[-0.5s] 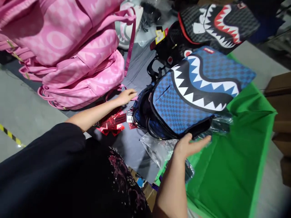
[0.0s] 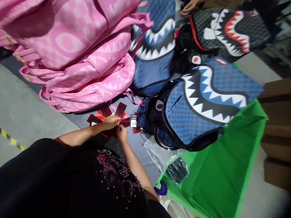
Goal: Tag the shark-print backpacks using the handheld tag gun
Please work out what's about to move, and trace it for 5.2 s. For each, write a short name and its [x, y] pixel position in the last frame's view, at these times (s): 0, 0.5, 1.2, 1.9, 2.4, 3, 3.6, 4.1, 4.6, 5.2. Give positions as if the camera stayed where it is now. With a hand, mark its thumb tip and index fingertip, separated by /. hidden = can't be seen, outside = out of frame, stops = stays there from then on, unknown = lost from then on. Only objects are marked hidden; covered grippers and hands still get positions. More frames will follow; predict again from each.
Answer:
dark red hang tag with barcode: hidden [121, 139] [114, 129] [115, 125] [114, 125] [111, 125] [134, 123] [115, 121] [116, 120] [114, 124]
left hand: [118, 124]/[120, 122] [120, 115]/[120, 109] [140, 114]/[145, 116] [152, 119]/[157, 123] [149, 116]/[153, 120] [152, 119]/[155, 122] [142, 117]/[146, 113] [146, 117]/[149, 120] [147, 119]/[147, 121] [144, 120]/[143, 121]
right hand: [117, 127]/[115, 127] [127, 130]/[123, 134] [152, 123]/[159, 119] [156, 127]/[155, 127] [156, 125]/[157, 126] [156, 125]/[155, 126] [159, 122]/[156, 123] [152, 120]/[149, 118] [152, 119]/[149, 120] [150, 123]/[145, 123]

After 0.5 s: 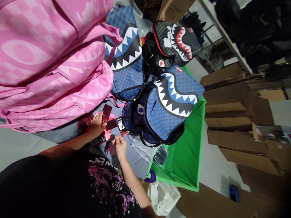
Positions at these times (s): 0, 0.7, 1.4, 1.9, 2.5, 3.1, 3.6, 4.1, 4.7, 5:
dark red hang tag with barcode: [112, 147] [103, 139] [103, 135] [102, 134] [99, 135] [121, 129] [103, 132] [104, 131] [102, 134] [101, 136]
left hand: [107, 122]/[106, 116] [126, 119]/[131, 120] [138, 122]/[142, 125] [134, 119]/[138, 122] [137, 122]/[140, 124] [129, 122]/[132, 117] [132, 121]/[135, 124] [134, 123]/[134, 124] [130, 124]/[130, 125] [132, 125]/[130, 126]
right hand: [116, 137]/[113, 141] [138, 126]/[143, 121] [141, 128]/[141, 128] [142, 127]/[142, 127] [142, 127]/[140, 127] [144, 125]/[141, 126] [138, 124]/[135, 122] [138, 123]/[135, 125] [136, 127]/[132, 127] [135, 127]/[132, 128]

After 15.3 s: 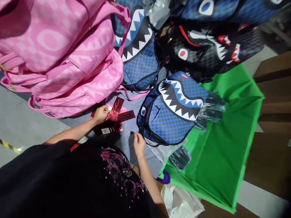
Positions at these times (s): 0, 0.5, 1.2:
left hand: [109, 111]/[109, 110] [114, 112]/[113, 111] [115, 113]/[114, 111]
right hand: [137, 136]/[135, 135] [116, 119]/[115, 120] [118, 122]/[116, 122]

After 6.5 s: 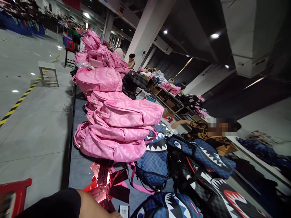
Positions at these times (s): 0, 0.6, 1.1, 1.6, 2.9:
dark red hang tag with barcode: hidden [122, 212] [117, 210] [119, 209] [125, 206]

